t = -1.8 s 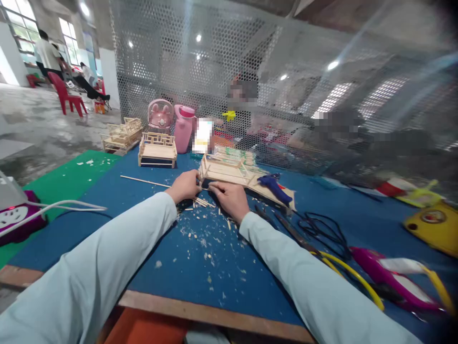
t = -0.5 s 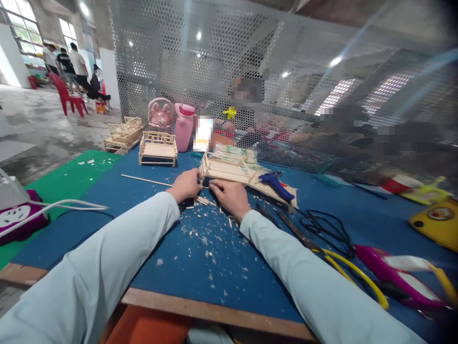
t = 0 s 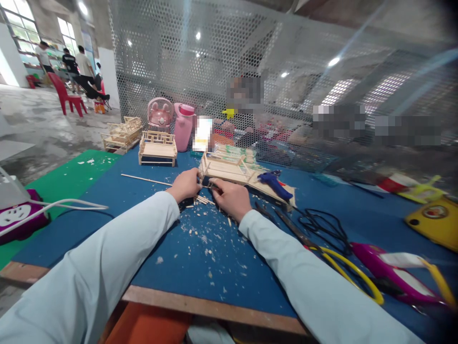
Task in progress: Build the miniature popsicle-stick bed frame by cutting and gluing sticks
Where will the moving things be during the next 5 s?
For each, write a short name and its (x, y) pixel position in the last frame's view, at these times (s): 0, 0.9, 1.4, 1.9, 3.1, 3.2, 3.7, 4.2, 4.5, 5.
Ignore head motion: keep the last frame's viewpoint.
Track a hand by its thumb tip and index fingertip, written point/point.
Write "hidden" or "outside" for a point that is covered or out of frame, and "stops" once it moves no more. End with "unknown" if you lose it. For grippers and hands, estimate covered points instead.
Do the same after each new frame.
miniature wooden stick bed frame: (224, 170) (224, 170) (224, 172) (221, 173) (226, 175) (225, 175) (239, 185) (238, 180) stops
left hand: (200, 187)/(199, 179) (199, 187)/(199, 177) (202, 180)/(199, 180) (196, 175)/(196, 182) (222, 178)/(214, 170) (221, 179)/(213, 165) (231, 197)/(228, 185) (233, 193)/(232, 182) (230, 187)/(229, 184) (232, 188)/(233, 187)
right hand: (214, 188)/(209, 182) (219, 187)/(213, 182) (236, 184)/(240, 176) (238, 179)/(236, 174) (227, 192)/(240, 191) (225, 196)/(239, 192) (239, 206)/(232, 194) (235, 187)/(227, 182) stops

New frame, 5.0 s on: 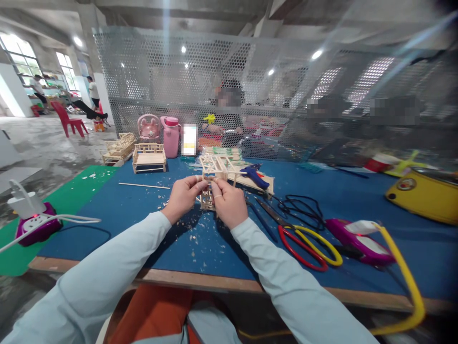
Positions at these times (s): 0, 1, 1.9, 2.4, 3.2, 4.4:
miniature wooden stick bed frame: (214, 177) (217, 185) (200, 171) stops
left hand: (209, 182)/(212, 182) (178, 180)/(182, 171) (203, 209)/(204, 209) (165, 177)/(166, 177) (193, 194)/(189, 200) (179, 185)/(176, 187)
right hand: (212, 183)/(206, 178) (229, 192)/(234, 189) (209, 174)/(208, 176) (211, 177)/(209, 170) (201, 194)/(201, 194) (211, 194)/(217, 196)

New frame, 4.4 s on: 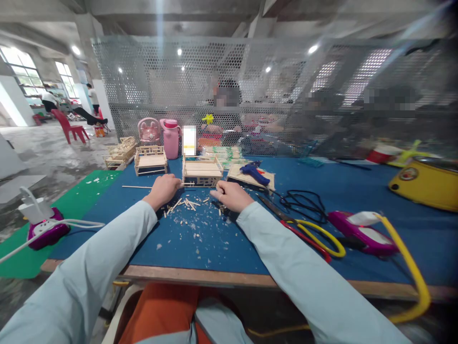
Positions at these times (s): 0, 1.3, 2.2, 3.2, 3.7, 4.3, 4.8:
short wooden stick: hidden (197, 190) (199, 187) (194, 181) (192, 183) (212, 174) (210, 175)
left hand: (182, 185)/(178, 188) (198, 192)/(199, 195) (196, 190)/(198, 188) (193, 184)/(190, 185) (188, 181)/(185, 192) stops
right hand: (212, 193)/(219, 195) (201, 194)/(200, 190) (209, 186)/(206, 188) (196, 184)/(197, 185) (196, 184)/(197, 186) (211, 174)/(210, 172) (208, 176)/(207, 172)

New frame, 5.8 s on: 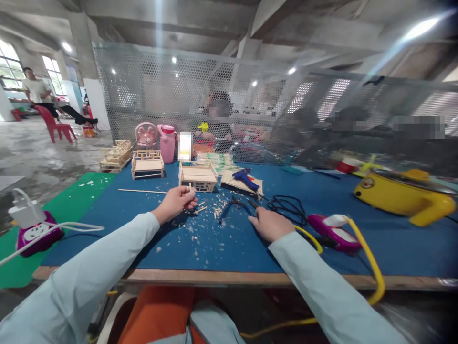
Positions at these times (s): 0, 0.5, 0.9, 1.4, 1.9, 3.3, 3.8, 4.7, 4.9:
blue-handled cutting pliers: (233, 204) (221, 178) (227, 185) (221, 197) (219, 198) (227, 208) (244, 205) stops
short wooden stick: (191, 188) (205, 193) (217, 209) (198, 186) (203, 190) (189, 188) (187, 187) stops
left hand: (198, 192)/(196, 195) (210, 200)/(210, 208) (221, 214)/(218, 224) (204, 189)/(199, 198) (204, 192)/(198, 205) (187, 188)/(191, 192) (189, 191)/(183, 201) (179, 184)/(180, 185) (181, 179)/(180, 183)
right hand: (252, 217)/(257, 220) (237, 192)/(237, 192) (215, 204)/(205, 195) (229, 209)/(212, 193) (227, 209)/(212, 197) (230, 208)/(234, 194) (190, 189)/(189, 189) (194, 186)/(194, 188) (194, 187)/(194, 188)

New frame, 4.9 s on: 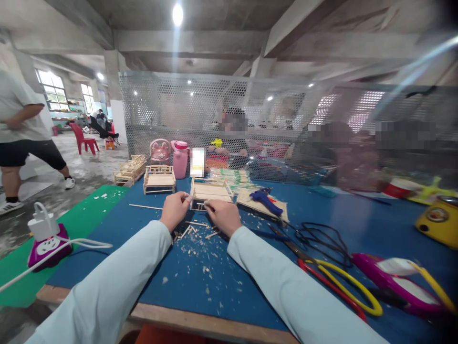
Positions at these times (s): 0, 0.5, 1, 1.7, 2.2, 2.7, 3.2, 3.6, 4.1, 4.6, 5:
left hand: (192, 197)/(191, 201) (198, 206)/(197, 211) (195, 204)/(196, 209) (202, 207)/(201, 212) (189, 205)/(188, 196) (196, 203)/(196, 205) (193, 199)/(193, 209) (194, 200)/(195, 209) (194, 209)/(192, 212) (196, 209)/(195, 210) (196, 209)/(195, 207)

